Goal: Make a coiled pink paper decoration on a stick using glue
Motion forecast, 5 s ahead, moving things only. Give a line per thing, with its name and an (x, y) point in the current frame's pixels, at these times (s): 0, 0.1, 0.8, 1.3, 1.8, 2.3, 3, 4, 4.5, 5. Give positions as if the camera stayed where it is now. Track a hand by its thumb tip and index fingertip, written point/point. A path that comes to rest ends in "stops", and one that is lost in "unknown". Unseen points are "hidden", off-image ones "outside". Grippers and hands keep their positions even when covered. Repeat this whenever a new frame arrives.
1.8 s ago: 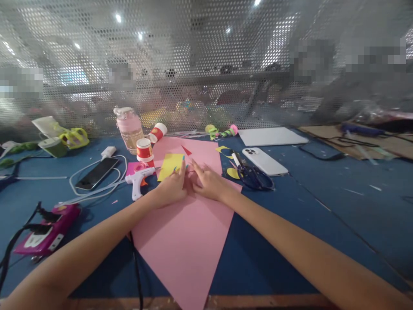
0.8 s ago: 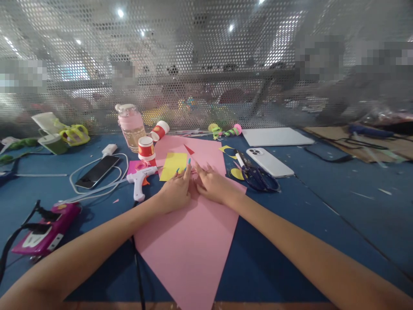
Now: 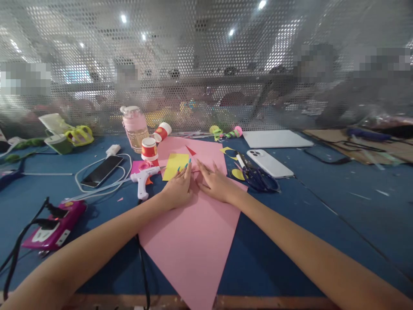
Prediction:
left hand: (188, 190)/(190, 163) (187, 189)/(187, 163) (187, 187)/(189, 161) (190, 174)/(192, 163) (193, 173)/(191, 173) (190, 172)/(194, 173) (175, 165)/(178, 162) (172, 148)/(177, 147) (201, 174)/(197, 168) (201, 184)/(196, 173)
right hand: (198, 182)/(194, 158) (199, 182)/(198, 155) (206, 179)/(199, 155) (205, 182)/(196, 157) (204, 179)/(199, 157) (208, 176)/(203, 176) (207, 176)/(200, 172) (206, 176)/(199, 171) (208, 177)/(200, 171) (198, 174)/(201, 171)

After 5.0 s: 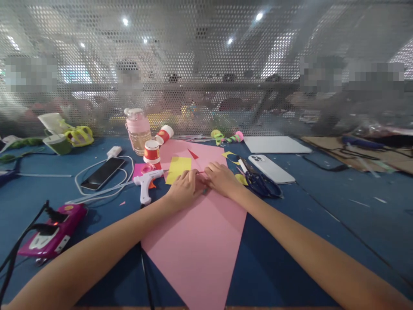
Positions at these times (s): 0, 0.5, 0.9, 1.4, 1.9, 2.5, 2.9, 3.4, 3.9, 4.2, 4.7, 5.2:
right hand: (202, 178)/(205, 174) (200, 174)/(199, 177) (205, 172)/(205, 174) (197, 173)/(197, 175) (210, 168)/(209, 171) (199, 174)/(198, 175) (218, 165)/(215, 166) (223, 158)/(222, 158) (201, 172)/(204, 174) (206, 172)/(206, 174) (207, 169)/(211, 176) (206, 167)/(214, 176)

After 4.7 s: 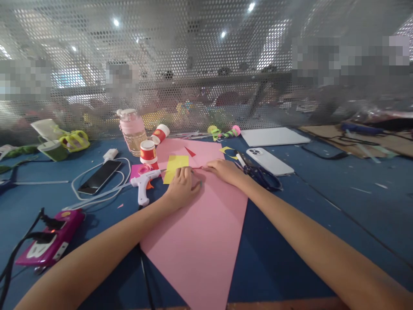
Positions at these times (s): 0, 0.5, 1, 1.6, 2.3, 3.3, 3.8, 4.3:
left hand: (199, 183)/(194, 174) (199, 182)/(194, 173) (199, 182)/(194, 169) (197, 184)/(196, 169) (199, 184)/(190, 166) (200, 186)/(190, 165) (206, 186)/(193, 161) (204, 186)/(190, 170)
right hand: (204, 166)/(209, 173) (203, 164)/(212, 173) (207, 161)/(217, 172) (208, 156)/(208, 168) (207, 155)/(209, 169) (199, 168)/(199, 179) (216, 152)/(216, 170) (213, 153)/(214, 170)

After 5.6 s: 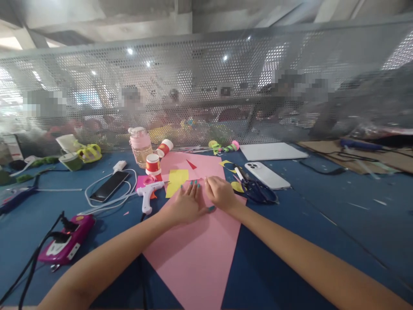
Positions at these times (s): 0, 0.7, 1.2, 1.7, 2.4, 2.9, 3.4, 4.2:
left hand: (213, 208)/(201, 188) (212, 204)/(200, 177) (205, 204)/(202, 169) (203, 200)/(199, 166) (200, 200)/(199, 167) (201, 192)/(202, 169) (196, 196)/(200, 170) (199, 184)/(200, 173)
right hand: (207, 181)/(207, 188) (206, 189)/(205, 186) (208, 188)/(206, 184) (208, 188)/(207, 184) (208, 187)/(204, 178) (209, 187)/(204, 180) (204, 188)/(205, 176) (202, 191)/(202, 178)

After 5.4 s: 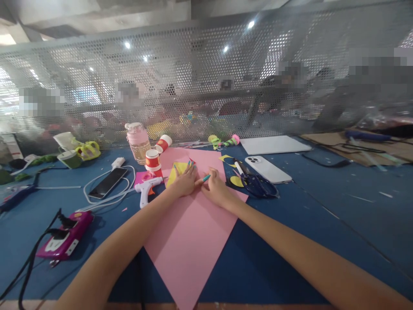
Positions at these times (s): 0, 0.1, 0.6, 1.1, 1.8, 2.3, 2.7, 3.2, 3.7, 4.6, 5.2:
right hand: (203, 184)/(203, 171) (202, 184)/(203, 170) (203, 185)/(203, 170) (209, 185)/(202, 165) (207, 185)/(197, 161) (206, 185)/(198, 161) (205, 183)/(196, 163) (205, 183)/(196, 163) (206, 184)/(200, 159) (205, 185)/(196, 162) (204, 185)/(195, 164)

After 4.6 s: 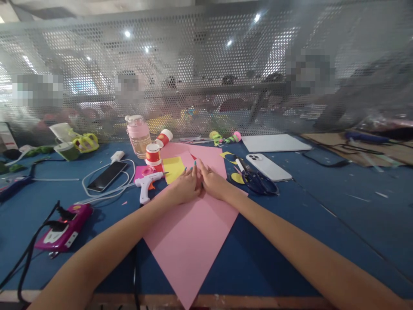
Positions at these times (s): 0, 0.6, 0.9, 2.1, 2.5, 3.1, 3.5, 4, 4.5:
left hand: (198, 188)/(198, 168) (199, 186)/(196, 168) (198, 188)/(198, 169) (199, 191)/(201, 171) (216, 197)/(201, 168) (208, 193)/(199, 167) stops
right hand: (205, 180)/(197, 157) (204, 180)/(196, 159) (204, 181)/(195, 166) (207, 184)/(197, 166) (216, 177)/(206, 157) (200, 181)/(198, 165) (199, 180)/(197, 162) (199, 180)/(198, 161) (200, 173)/(201, 166)

